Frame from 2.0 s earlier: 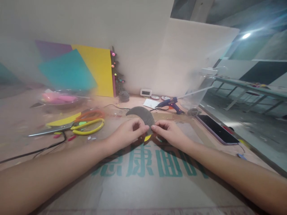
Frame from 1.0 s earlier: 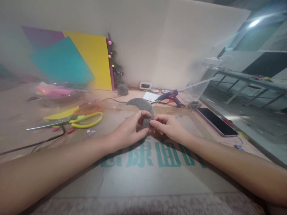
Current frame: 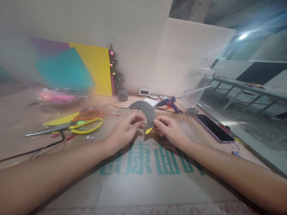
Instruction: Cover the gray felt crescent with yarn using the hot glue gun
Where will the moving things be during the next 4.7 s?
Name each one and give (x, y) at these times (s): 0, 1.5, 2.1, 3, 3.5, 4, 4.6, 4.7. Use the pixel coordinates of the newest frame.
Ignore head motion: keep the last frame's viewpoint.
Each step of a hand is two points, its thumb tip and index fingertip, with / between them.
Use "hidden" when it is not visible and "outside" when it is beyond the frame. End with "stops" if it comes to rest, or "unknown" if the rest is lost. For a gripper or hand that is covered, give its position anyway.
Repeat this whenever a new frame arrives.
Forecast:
gray yarn-wrapped felt crescent: (148, 111) (148, 113) (146, 113) (147, 112) (147, 112) (146, 113) (141, 112) (141, 113)
left hand: (141, 122)/(144, 121) (146, 133)/(147, 124) (150, 136)/(147, 123) (147, 133)/(147, 123) (148, 132)/(146, 123) (145, 121)/(142, 127) (144, 121)/(139, 126) (144, 121)/(139, 127)
right hand: (153, 120)/(154, 127) (147, 129)/(150, 134) (148, 128)/(152, 133) (147, 128)/(150, 134) (148, 127)/(151, 134) (149, 126)/(152, 131) (147, 131)/(147, 134) (148, 130)/(148, 134)

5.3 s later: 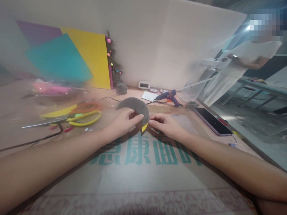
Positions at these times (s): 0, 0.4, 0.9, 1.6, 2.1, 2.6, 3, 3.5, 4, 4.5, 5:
left hand: (144, 115)/(138, 124) (143, 115)/(139, 124) (144, 114)/(139, 124) (141, 110)/(137, 119) (141, 110)/(137, 118) (141, 110)/(137, 119) (141, 111)/(137, 121) (140, 110)/(137, 119) (142, 110)/(139, 118) (143, 112)/(140, 121) (146, 117)/(147, 116)
right hand: (148, 122)/(148, 125) (147, 122)/(148, 126) (148, 120)/(151, 128) (152, 116)/(154, 119) (155, 116)/(149, 114) (158, 118)/(153, 116) (153, 115)/(156, 115) (152, 118)/(150, 119) (148, 121)/(148, 127) (151, 121)/(151, 123) (155, 121)/(155, 123)

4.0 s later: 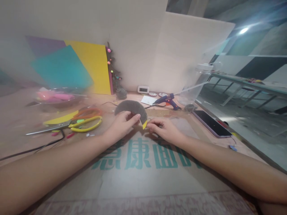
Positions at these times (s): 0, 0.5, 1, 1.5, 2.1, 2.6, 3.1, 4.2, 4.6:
gray yarn-wrapped felt crescent: (135, 107) (136, 109) (135, 113) (135, 107) (130, 105) (130, 104) (131, 104) (121, 99) (122, 101)
blue hot glue gun: (167, 99) (167, 99) (167, 99) (167, 99) (167, 99) (167, 99) (167, 99) (159, 111) (158, 113)
left hand: (141, 115)/(138, 122) (142, 116)/(140, 125) (145, 121)/(146, 120) (139, 115)/(139, 121) (138, 112)/(136, 115) (138, 112)/(135, 116) (138, 113)/(136, 116) (131, 108)/(130, 111) (131, 107)/(130, 111)
right hand: (147, 125)/(147, 131) (150, 125)/(151, 127) (154, 124)/(154, 127) (150, 125)/(150, 119) (148, 127)/(149, 126) (176, 99)/(178, 102) (172, 105)/(171, 100) (157, 114)/(155, 115) (154, 118)/(156, 116)

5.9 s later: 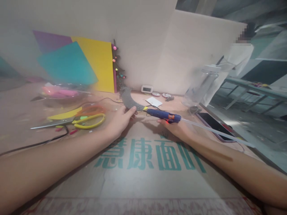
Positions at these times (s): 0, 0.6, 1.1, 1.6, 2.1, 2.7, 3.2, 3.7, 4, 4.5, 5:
gray yarn-wrapped felt crescent: (128, 100) (127, 100) (127, 100) (128, 100) (129, 100) (132, 103) stops
blue hot glue gun: (163, 115) (163, 115) (164, 113) (164, 112) (182, 92) (173, 102) stops
left hand: (136, 107)/(135, 111) (136, 107)/(135, 111) (136, 107)/(135, 111) (136, 107)/(135, 112) (138, 108)/(136, 113) (139, 110)/(137, 114) (142, 110)/(138, 116) (143, 110)/(137, 117) (142, 109)/(137, 116) stops
right hand: (157, 120)/(162, 119) (157, 119)/(162, 121) (157, 117)/(158, 116) (159, 114)/(159, 113) (176, 97)/(176, 98) (175, 105)/(175, 102) (176, 106)/(176, 102) (187, 97)/(188, 102) (165, 106)/(164, 104) (152, 123)/(150, 115) (152, 123)/(150, 116)

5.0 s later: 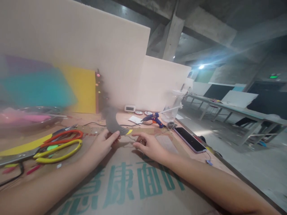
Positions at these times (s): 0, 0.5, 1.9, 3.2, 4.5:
gray yarn-wrapped felt crescent: (112, 124) (112, 125) (122, 130) (113, 129) (115, 131)
left hand: (121, 131)/(118, 137) (121, 131)/(118, 137) (123, 136)/(120, 138) (124, 137)/(122, 139) (126, 138)/(128, 137)
right hand: (133, 144)/(131, 136) (135, 142)/(134, 138) (137, 138)/(134, 140) (134, 144)/(133, 146) (141, 137)/(134, 134)

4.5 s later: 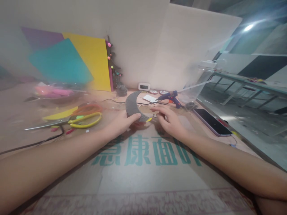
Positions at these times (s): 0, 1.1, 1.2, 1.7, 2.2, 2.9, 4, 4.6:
gray yarn-wrapped felt crescent: (131, 107) (131, 106) (130, 105) (131, 106) (133, 107) (143, 107) (139, 142) (139, 144)
left hand: (142, 114)/(144, 114) (139, 110)/(140, 117) (138, 109)/(140, 116) (140, 109)/(141, 117) (140, 109)/(141, 117) (141, 112)/(135, 106) (146, 122)/(148, 119) (147, 123)/(146, 121)
right hand: (158, 114)/(150, 111) (154, 115)/(153, 107) (154, 117)/(151, 109) (161, 115)/(157, 107) (152, 123)/(153, 118) (160, 107)/(162, 112) (152, 116)/(156, 119) (151, 118)/(155, 120)

